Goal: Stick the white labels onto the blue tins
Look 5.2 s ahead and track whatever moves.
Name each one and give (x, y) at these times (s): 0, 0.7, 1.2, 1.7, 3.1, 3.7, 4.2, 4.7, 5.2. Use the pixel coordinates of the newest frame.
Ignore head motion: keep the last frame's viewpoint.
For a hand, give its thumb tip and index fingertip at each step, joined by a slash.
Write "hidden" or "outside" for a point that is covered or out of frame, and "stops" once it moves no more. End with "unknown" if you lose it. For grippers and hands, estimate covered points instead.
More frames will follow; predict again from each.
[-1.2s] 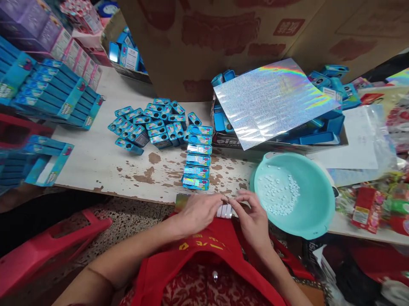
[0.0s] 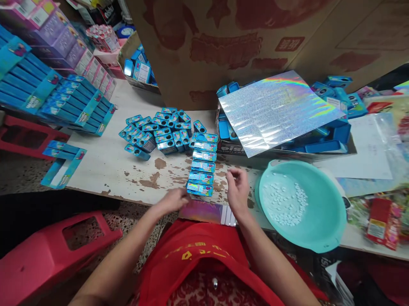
row of blue tins: (203, 165) (203, 165) (203, 165) (203, 165) (148, 191) (131, 182) stops
small shiny label: hidden hidden (232, 214) (200, 138) hidden hidden hidden hidden hidden
left hand: (192, 196)/(190, 201) (216, 200)/(215, 205) (229, 213)/(230, 219) (194, 138)/(196, 134) (135, 187)/(147, 180) (152, 209)/(154, 203) (210, 204)/(209, 208) (211, 202)/(209, 207) (207, 205)/(207, 211)
right hand: (229, 172)/(229, 170) (222, 217)/(218, 212) (235, 212)/(239, 218) (206, 138)/(208, 141) (151, 184)/(159, 170) (214, 171)/(204, 170) (217, 210)/(214, 202) (218, 216)/(216, 219) (215, 204)/(218, 209)

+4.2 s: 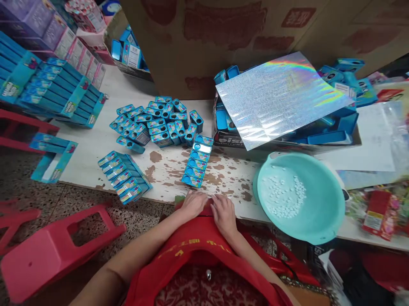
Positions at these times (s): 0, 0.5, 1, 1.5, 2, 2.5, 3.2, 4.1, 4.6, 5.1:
small shiny label: hidden hidden (206, 202) (187, 179) stops
small shiny label: hidden hidden hidden hidden hidden hidden (212, 205) (191, 170) hidden hidden
left hand: (206, 198)/(205, 202) (207, 196)/(205, 201) (203, 200)/(203, 205) (183, 175)/(185, 174) (185, 186)/(187, 179) (204, 198)/(203, 202) (209, 206)/(212, 207) (183, 169)/(186, 166) (199, 203)/(200, 204) (198, 195)/(198, 199)
right hand: (214, 205)/(210, 197) (214, 210)/(213, 213) (211, 199)/(214, 204) (194, 180)/(197, 181) (199, 181)/(206, 179) (210, 204)/(208, 198) (215, 204)/(219, 209) (198, 170)/(206, 171) (209, 201)/(208, 198) (205, 212)/(203, 209)

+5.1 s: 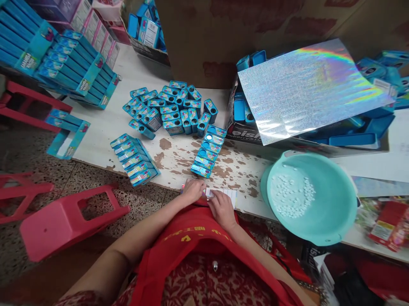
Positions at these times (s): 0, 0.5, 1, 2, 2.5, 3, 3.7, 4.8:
small shiny label: (208, 193) (211, 184) (204, 151) hidden hidden hidden hidden hidden
small shiny label: hidden hidden hidden hidden hidden (209, 192) (207, 146) hidden
left hand: (204, 185)/(204, 189) (206, 183)/(204, 190) (199, 151)/(199, 150) (200, 184)/(198, 189) (200, 184)/(198, 188) (205, 194)/(206, 193) (200, 147)/(200, 146) (197, 190)/(195, 195)
right hand: (210, 201)/(208, 199) (217, 182)/(220, 185) (210, 153)/(215, 155) (206, 193)/(203, 188) (202, 197)/(200, 189) (211, 192)/(215, 197) (214, 146)/(221, 145) (202, 198)/(199, 190)

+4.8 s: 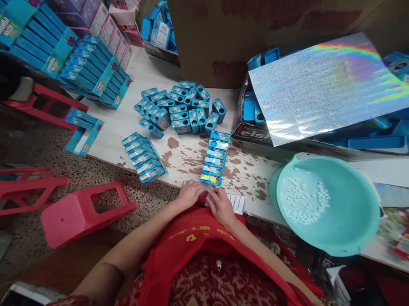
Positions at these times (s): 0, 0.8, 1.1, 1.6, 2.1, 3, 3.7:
holographic label sheet: (217, 200) (215, 198) (214, 199) (213, 197) (213, 197) (217, 198) (209, 197)
small shiny label: hidden hidden (207, 196) (214, 146) (214, 145) hidden hidden
left hand: (203, 189)/(201, 194) (201, 186)/(201, 191) (205, 192)/(206, 189) (207, 144)/(209, 143) (208, 144)/(210, 144) (196, 186)/(195, 193) (197, 184)/(200, 182)
right hand: (208, 198)/(205, 190) (205, 202)/(204, 203) (210, 197)/(212, 200) (221, 145)/(223, 148) (222, 142)/(230, 142) (202, 196)/(198, 187) (210, 189)/(213, 193)

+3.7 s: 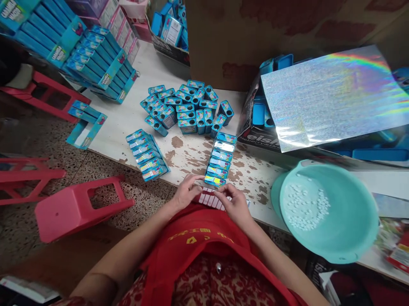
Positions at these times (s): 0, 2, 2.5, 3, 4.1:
row of blue tins: (146, 155) hidden (151, 159) (115, 134) (115, 134)
row of blue tins: (220, 159) (145, 157) (137, 152) (93, 122) (93, 122)
holographic label sheet: (214, 199) (184, 202) (184, 202) (184, 202) (223, 184)
left hand: (203, 186)/(205, 183) (116, 148)/(138, 146) (123, 169)/(129, 161) (116, 169)/(122, 168) (181, 202)/(183, 201)

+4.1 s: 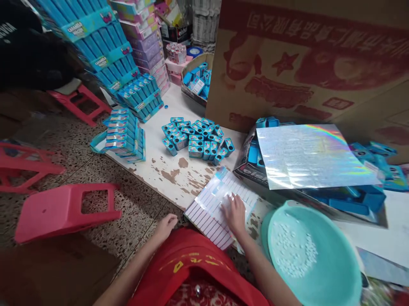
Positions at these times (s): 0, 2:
open blue display box: (101, 143) (108, 169)
left hand: (176, 219)/(177, 220) (116, 180)/(124, 176)
right hand: (224, 204)/(227, 195) (133, 145)/(138, 139)

